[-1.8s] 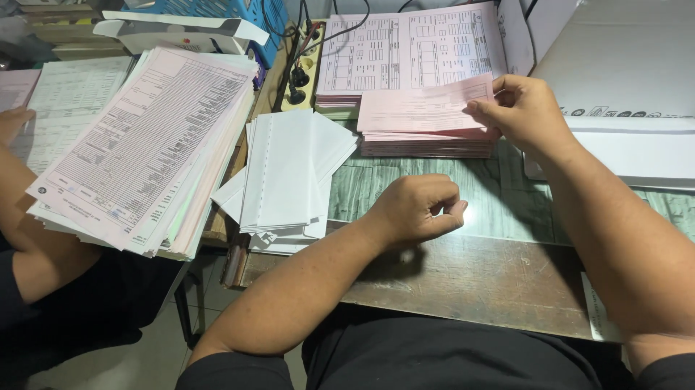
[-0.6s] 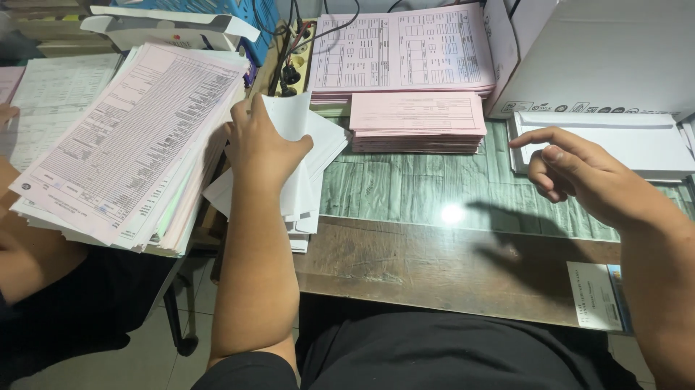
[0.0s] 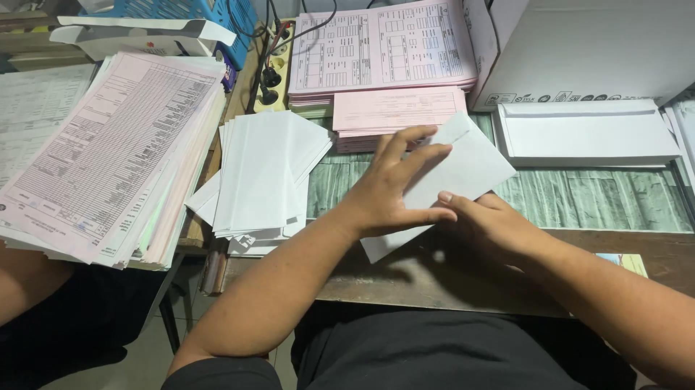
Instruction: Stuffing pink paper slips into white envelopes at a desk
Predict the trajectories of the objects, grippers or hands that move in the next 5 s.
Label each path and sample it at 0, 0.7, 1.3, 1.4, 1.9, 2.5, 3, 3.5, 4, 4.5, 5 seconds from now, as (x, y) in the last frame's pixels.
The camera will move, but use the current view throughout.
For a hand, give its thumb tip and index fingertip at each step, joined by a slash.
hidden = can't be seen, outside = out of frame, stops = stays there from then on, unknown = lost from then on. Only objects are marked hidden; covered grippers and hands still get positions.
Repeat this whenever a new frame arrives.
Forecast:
white envelope: (437, 184) (458, 174) (453, 174) (450, 162) (453, 160) (593, 84) (626, 92) (583, 121) (573, 129) (584, 129) (584, 129)
folded pink slip with printed table: hidden hidden hidden hidden (421, 187) (406, 138) (422, 145) (432, 151) (431, 164) (424, 132) (388, 93)
left hand: (448, 224)/(447, 146) (419, 165)/(429, 160) (424, 167)/(428, 180) (417, 159)/(423, 174) (418, 171)/(422, 161) (378, 135)/(361, 141) (394, 148)/(379, 150) (403, 154)/(388, 157) (409, 160)/(404, 148) (408, 151)/(404, 147) (417, 173)/(414, 176)
right hand: (441, 197)/(450, 223) (470, 160)/(459, 161) (473, 160)/(463, 158) (471, 163)/(468, 149) (482, 154)/(480, 139) (649, 108)/(635, 93) (648, 101)/(659, 85) (631, 136)/(613, 126) (579, 135)/(579, 124) (462, 175)/(460, 128) (438, 74)/(437, 66)

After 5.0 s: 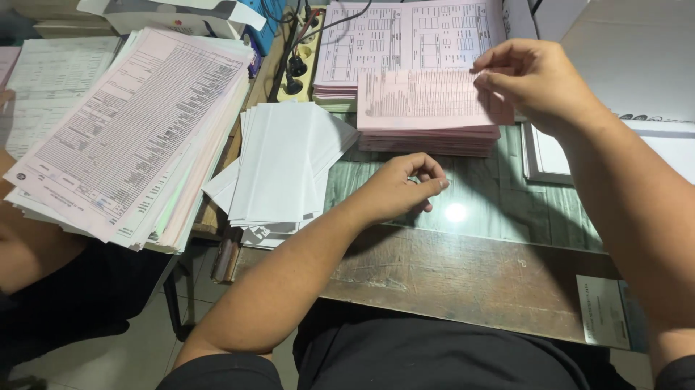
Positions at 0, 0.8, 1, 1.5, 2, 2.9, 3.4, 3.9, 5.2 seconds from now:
folded pink slip with printed table: (434, 99) (437, 116) stops
white envelope: (271, 164) (282, 163) (286, 159) (370, 79) (512, 162) (451, 218) (444, 190) (449, 187) (449, 194)
left hand: (447, 182)/(443, 183) (328, 147)/(286, 123) (321, 145)/(290, 118) (333, 99)/(311, 66) (465, 192)/(453, 149) (447, 193)/(448, 183) (420, 160)/(430, 148) (467, 220)/(422, 112) (462, 215)/(430, 153)
right hand: (477, 79)/(478, 71) (476, 208)/(473, 195) (474, 212)/(466, 198) (469, 219)/(469, 173) (498, 196)/(506, 163) (466, 227)/(469, 228) (474, 227)/(483, 206) (472, 219)/(460, 191) (481, 212)/(461, 191)

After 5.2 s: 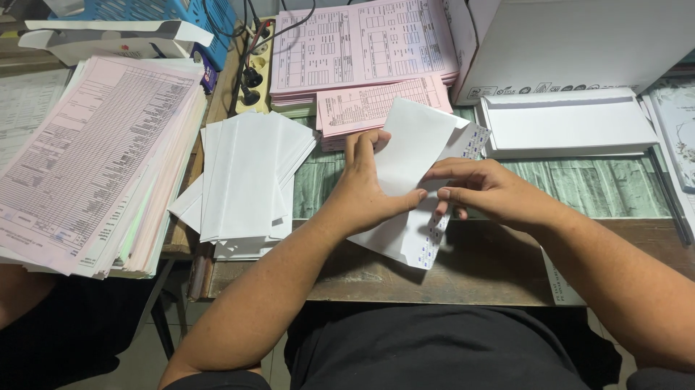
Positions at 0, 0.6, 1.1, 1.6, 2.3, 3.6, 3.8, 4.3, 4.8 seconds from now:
white envelope: (410, 181) (394, 178) (389, 175) (403, 204) (406, 211) (409, 220) (411, 221) (408, 219) (404, 213)
folded plain pink slip: hidden (426, 195) (446, 184) (523, 101) (428, 63) (352, 103) (374, 98) stops
left hand: (423, 199)/(386, 144) (422, 193)/(380, 144) (408, 173)/(372, 140) (423, 208)/(396, 162) (422, 221)/(407, 167) (371, 160)/(355, 142) (394, 183)/(378, 155) (430, 238)/(422, 175) (428, 205)/(413, 155)
right hand: (441, 194)/(421, 176) (453, 178)/(435, 172) (487, 164)/(494, 156) (548, 106)/(505, 94) (480, 73)/(465, 56) (398, 111)/(387, 107) (412, 132)/(400, 122) (464, 239)/(438, 217) (459, 207)/(443, 192)

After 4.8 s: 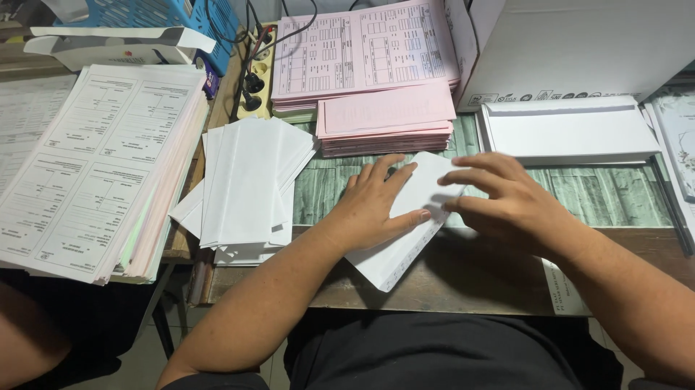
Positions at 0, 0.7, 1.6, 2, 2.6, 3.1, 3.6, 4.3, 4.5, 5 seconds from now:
white envelope: (404, 221) (430, 172) (496, 136) (453, 155) (466, 143) (586, 112) (559, 129) (565, 127) (568, 137) (568, 137)
left hand: (427, 213)/(414, 163) (410, 174)/(405, 152) (434, 219)/(439, 196) (425, 200)/(425, 187) (427, 211)/(429, 197) (429, 218)/(433, 204) (428, 224)/(432, 207) (428, 213)/(431, 201) (420, 206)/(418, 195) (287, 184)/(262, 139)
right hand: (458, 217)/(442, 201) (461, 181)/(481, 153) (568, 165)/(534, 85) (491, 172)/(503, 106) (510, 142)/(500, 114) (620, 139)/(609, 131) (591, 150)/(583, 150) (621, 122)/(645, 112) (628, 116)/(655, 97) (486, 190)/(478, 167)

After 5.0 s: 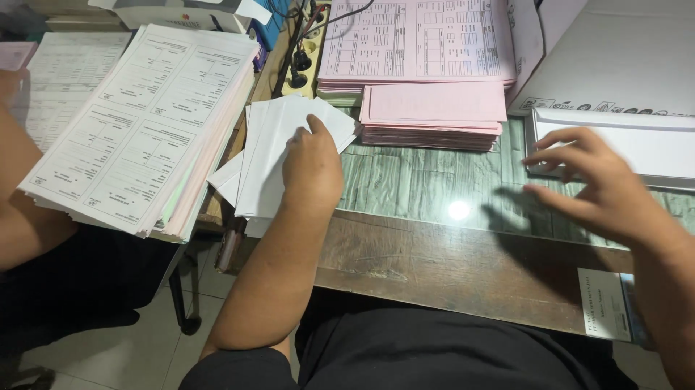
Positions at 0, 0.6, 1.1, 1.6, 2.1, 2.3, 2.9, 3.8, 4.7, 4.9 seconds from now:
white envelope: (276, 158) (391, 79) (504, 165) (524, 159) (509, 190) (498, 175) (515, 164) (677, 87) (616, 141) (620, 123)
folded pink printed form: hidden hidden hidden hidden hidden hidden (451, 156) (462, 138) (466, 147) (467, 148)
left hand: (324, 164)/(306, 117) (366, 121)/(368, 103) (495, 227)/(503, 220) (486, 211)/(485, 145) (469, 189)/(468, 190) (464, 180)/(469, 176) (448, 170)/(450, 165) (431, 150)/(444, 148) (438, 157)/(449, 156) (439, 157)/(450, 158)
right hand: (532, 195)/(526, 171) (472, 240)/(451, 214) (504, 188)/(478, 211) (484, 195)/(483, 193) (521, 167)/(509, 164) (547, 147)/(527, 140) (556, 149)/(562, 148) outside (645, 185)/(628, 158) (669, 131)/(653, 130)

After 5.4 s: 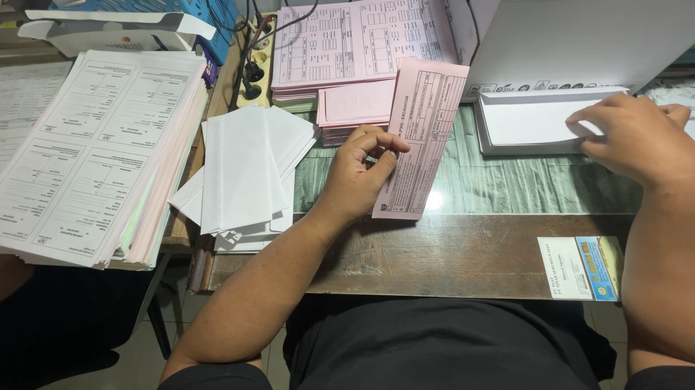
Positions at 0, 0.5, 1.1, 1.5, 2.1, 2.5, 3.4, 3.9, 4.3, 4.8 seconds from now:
folded pink printed form: (420, 140) (418, 144) (445, 118) (373, 41) (356, 101) (376, 101) stops
white envelope: (240, 169) (240, 169) (240, 169) (240, 169) (240, 169) (241, 167) (241, 66) (415, 162) (411, 163) (418, 166)
left hand: (395, 153)/(405, 151) (394, 157)/(406, 151) (401, 150)/(415, 167) (417, 190)/(422, 193) (397, 193)/(388, 201) (268, 140)/(236, 126) (228, 99)/(205, 55) (445, 208)/(449, 188) (428, 182)/(437, 150) (408, 165)/(394, 147)
right hand: (586, 136)/(568, 126) (535, 124)/(535, 96) (489, 135)/(486, 117) (454, 60)/(430, 45) (412, 133)/(405, 121) (447, 188)/(438, 182) (443, 160)/(436, 158) (475, 166)/(439, 178) (450, 193)/(432, 171) (457, 166)/(452, 156)

